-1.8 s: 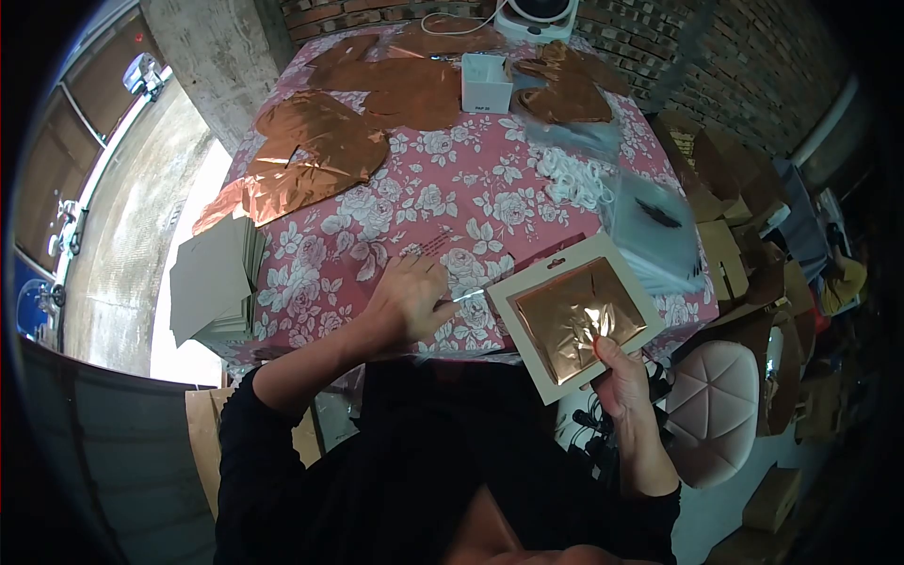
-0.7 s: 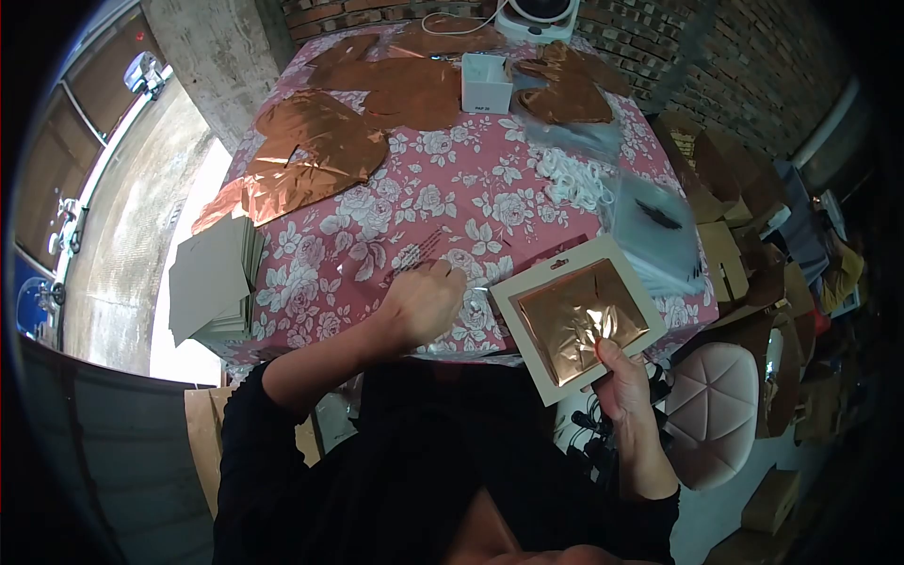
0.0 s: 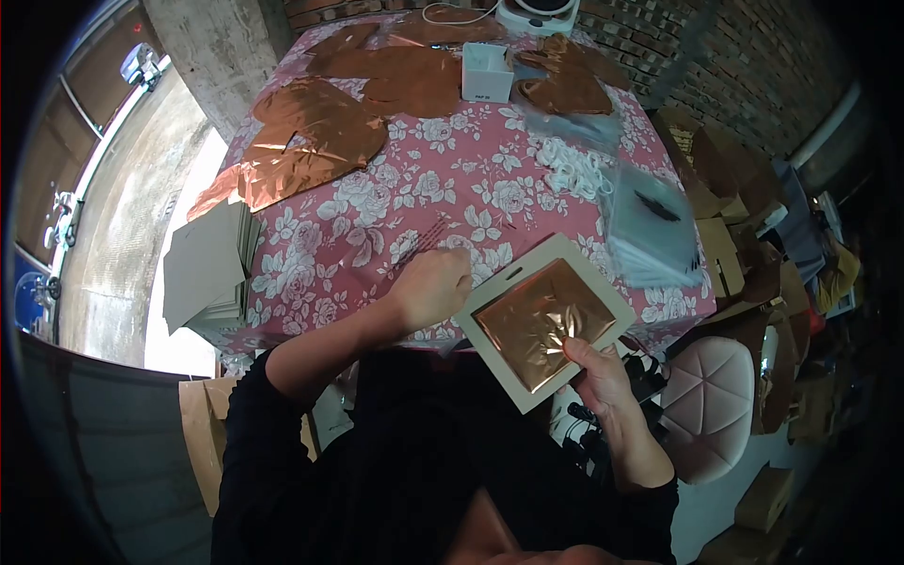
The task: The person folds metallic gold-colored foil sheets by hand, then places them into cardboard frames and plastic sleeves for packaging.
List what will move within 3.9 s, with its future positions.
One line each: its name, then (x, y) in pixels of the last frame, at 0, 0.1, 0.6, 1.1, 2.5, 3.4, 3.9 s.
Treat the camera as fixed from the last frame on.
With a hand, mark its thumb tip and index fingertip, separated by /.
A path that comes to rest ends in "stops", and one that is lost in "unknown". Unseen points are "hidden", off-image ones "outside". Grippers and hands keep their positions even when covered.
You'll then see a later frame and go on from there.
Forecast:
cardboard frame with folded gold foil: (544, 322) (535, 325) (519, 338) (520, 337) (503, 331) (482, 307) (457, 311)
clear plastic sleeve: (427, 266) (427, 268) (430, 273) (428, 274) (445, 278) (450, 256) (441, 279)
left hand: (461, 278)/(454, 280) (464, 279)/(459, 280) (468, 286)/(464, 286) (468, 289)/(462, 286) (452, 314)/(450, 303) (393, 282)/(357, 245) (396, 294)/(402, 269)
right hand: (568, 343)/(564, 315) (561, 346)/(556, 317) (552, 356)/(545, 327) (552, 350)/(546, 331) (524, 349)/(518, 330) (499, 340)/(500, 306) (496, 342)/(485, 336)

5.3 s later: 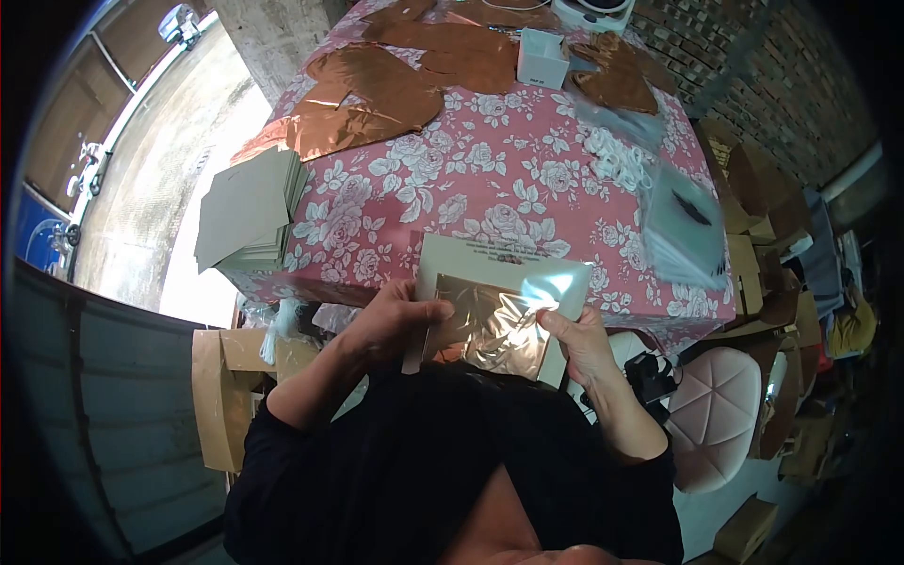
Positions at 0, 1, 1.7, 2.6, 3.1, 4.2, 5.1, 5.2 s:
cardboard frame with folded gold foil: (489, 318) (521, 254) (517, 260) (528, 262) (516, 258) (512, 229) (508, 191) (502, 190)
clear plastic sleeve: (492, 305) (521, 254) (517, 260) (528, 262) (516, 258) (512, 229) (508, 191) (502, 190)
left hand: (447, 305)/(460, 299) (476, 261)/(488, 277) (451, 260)/(481, 292) (527, 323)/(538, 268) (533, 319)/(550, 261) (514, 278)/(509, 208) (506, 177)/(496, 144) (490, 148)/(481, 131)
right hand: (542, 317)/(541, 302) (575, 299)/(532, 300) (551, 299)/(537, 313) (549, 317)/(532, 324) (533, 320)/(521, 332) (524, 291)/(510, 311) (568, 165)/(564, 185) (578, 115)/(575, 127)

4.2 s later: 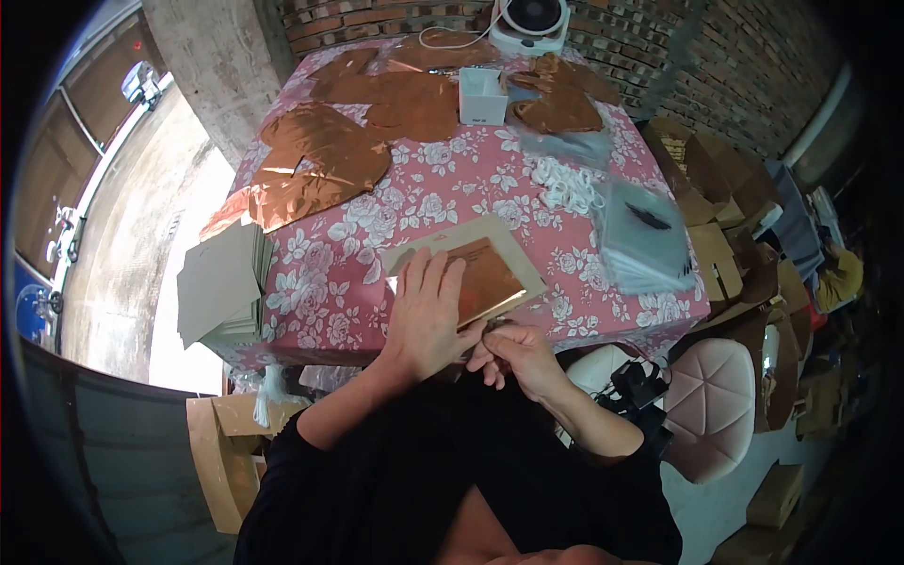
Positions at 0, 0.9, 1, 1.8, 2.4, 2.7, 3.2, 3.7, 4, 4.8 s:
cardboard frame with folded gold foil: (466, 278) (457, 242) (452, 241) (441, 228) (453, 237) stops
clear plastic sleeve: (466, 278) (457, 242) (452, 241) (441, 228) (453, 237) stops
thin plastic straw: hidden hidden hidden hidden (549, 211) (545, 282) (532, 276) (526, 273) (518, 258) (508, 257)
left hand: (476, 323)/(459, 260) (454, 230)/(440, 198) (435, 203)/(425, 187) (417, 201)/(413, 196) (452, 237)/(447, 216) (471, 259)/(475, 216) (469, 260)/(473, 217) (468, 262)/(472, 220) (468, 264)/(473, 223) (470, 273)/(475, 226)
right hand: (488, 334)/(477, 355) (511, 208)/(511, 227) (518, 152)/(518, 164) (481, 71)/(485, 71) (565, 204)/(571, 208) (557, 300)/(566, 295) (547, 297)/(553, 293) (541, 295)/(547, 292) (526, 272)/(534, 269) (518, 256)/(536, 245)

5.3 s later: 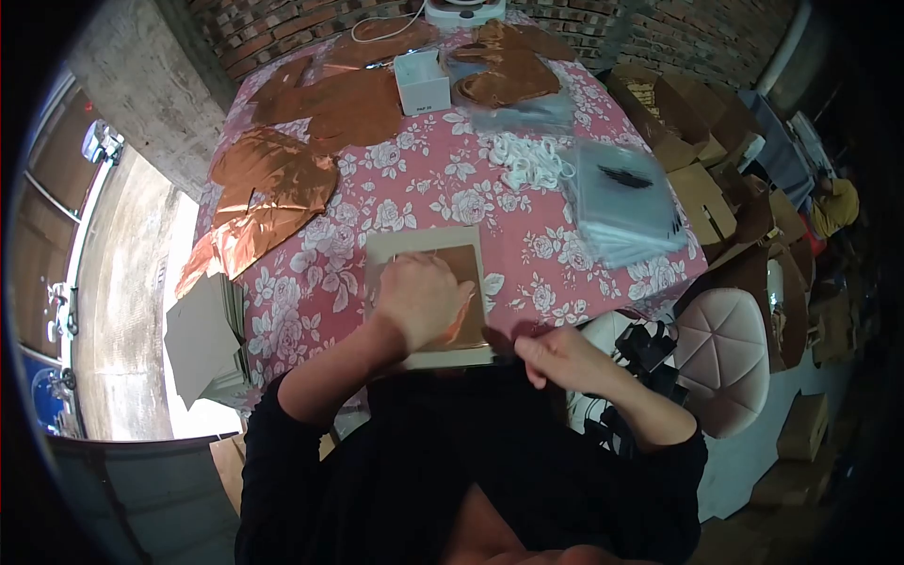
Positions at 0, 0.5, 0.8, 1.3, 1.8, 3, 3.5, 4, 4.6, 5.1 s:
cardboard frame with folded gold foil: (428, 298) (449, 321) (447, 326) (438, 325) (418, 295) (399, 290) (386, 349) (381, 377) (366, 384) (198, 398)
clear plastic sleeve: (428, 298) (449, 321) (447, 326) (441, 322) (423, 286) (398, 284) (385, 345) (381, 377) (366, 384) (198, 398)
left hand: (463, 292)/(429, 280) (457, 247)/(432, 238) (460, 253)/(436, 245) (457, 249)/(440, 244) (406, 218)/(412, 209) (352, 225)/(362, 199) (324, 271)/(330, 251) (310, 316)/(316, 308) (305, 328)/(299, 289) (159, 430)/(151, 414)
right hand: (517, 343)/(539, 382) (532, 333)/(497, 359) (519, 336)/(492, 354) (517, 338)/(500, 354) (518, 218)/(527, 218) (541, 124)/(540, 131) (477, 265)/(444, 252) (492, 304)/(466, 308) (437, 302)/(442, 312) (396, 226)/(384, 242)

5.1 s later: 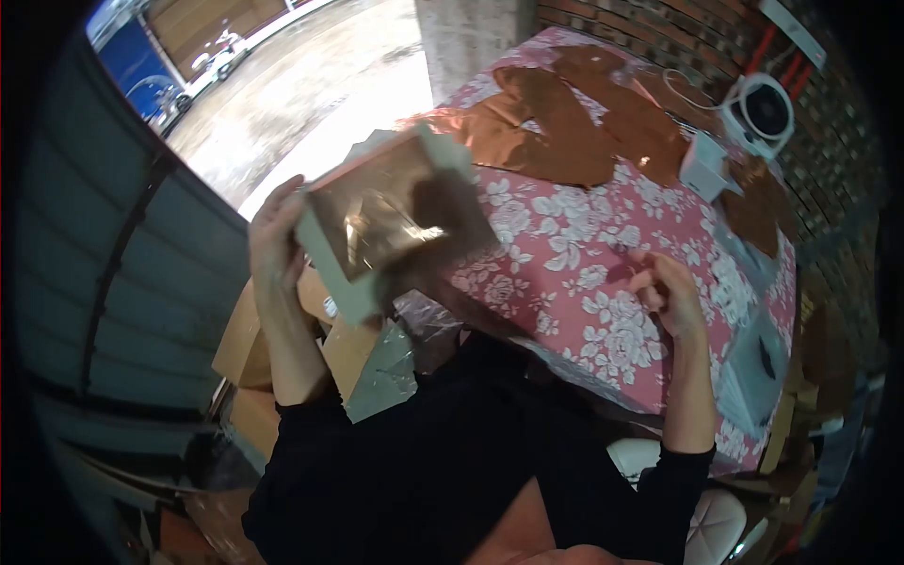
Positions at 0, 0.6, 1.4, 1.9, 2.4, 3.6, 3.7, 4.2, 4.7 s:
cardboard frame with folded gold foil: (393, 220) (269, 350) hidden hidden hidden hidden hidden hidden hidden
clear plastic sleeve: (393, 220) (269, 350) hidden hidden hidden hidden hidden hidden hidden
gold foil letter A sheet: (531, 130) (531, 130) (531, 130) (531, 130) (531, 130) (532, 128) (532, 128) (534, 125) (479, 66)
flat cardboard card: (397, 176) (397, 176) (397, 176) (397, 176) (399, 174) (426, 161) stops
left hand: (301, 204)/(302, 184) (300, 297)/(301, 299) (428, 346)/(432, 348) (352, 150)/(341, 145) (465, 178)/(457, 147) (558, 165)/(558, 171) (555, 163)/(555, 167) (573, 164)/(561, 158) (444, 21)/(435, 24)
right hand: (658, 258)/(634, 258) (654, 250)/(630, 255) (571, 244)/(548, 236) (568, 250)/(552, 247) (567, 252)/(553, 251) (564, 253)/(551, 254) (563, 253)/(550, 256) (580, 187)/(588, 174) (562, 192)/(582, 167)

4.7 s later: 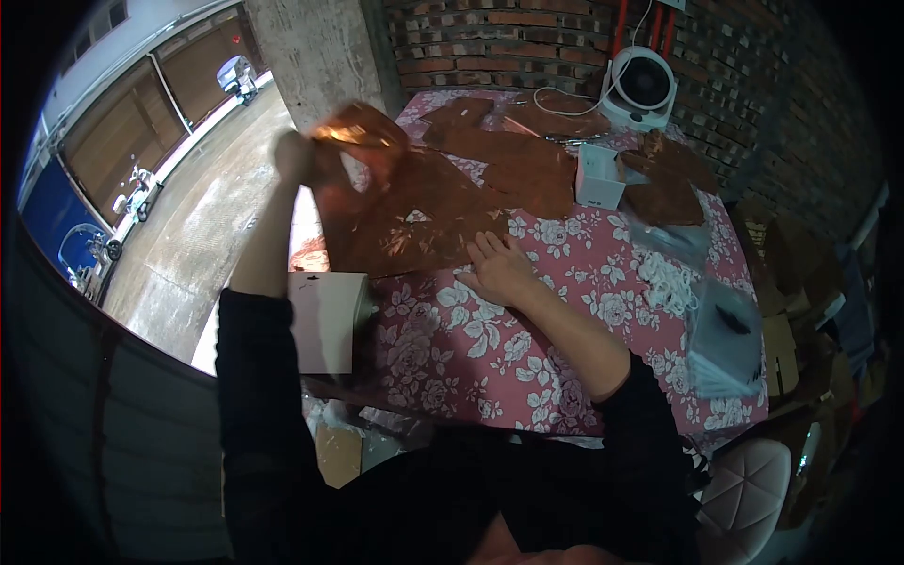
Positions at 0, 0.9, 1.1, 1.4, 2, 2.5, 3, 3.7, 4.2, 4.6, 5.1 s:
gold foil letter A sheet: (353, 169) (450, 210) (486, 257) (541, 323) (547, 329) stops
left hand: (306, 139)/(299, 144) (417, 4)/(425, 19) (477, 76)/(473, 92) (533, 201)/(509, 207) (562, 242)/(540, 231) (500, 167)/(504, 173) (494, 175)/(502, 180) (502, 183)/(501, 183) (496, 183)/(497, 183) (493, 177)/(498, 176) (468, 169)/(475, 171)
right hand: (462, 275)/(473, 241) (508, 247)/(511, 195) (558, 335)/(548, 342) (633, 328)/(624, 349) (587, 321)/(594, 283) (561, 238)/(564, 235) (543, 215)/(548, 212) (524, 212)/(520, 204) (537, 242)/(534, 231) (538, 220)/(532, 206) (534, 192)/(534, 184)

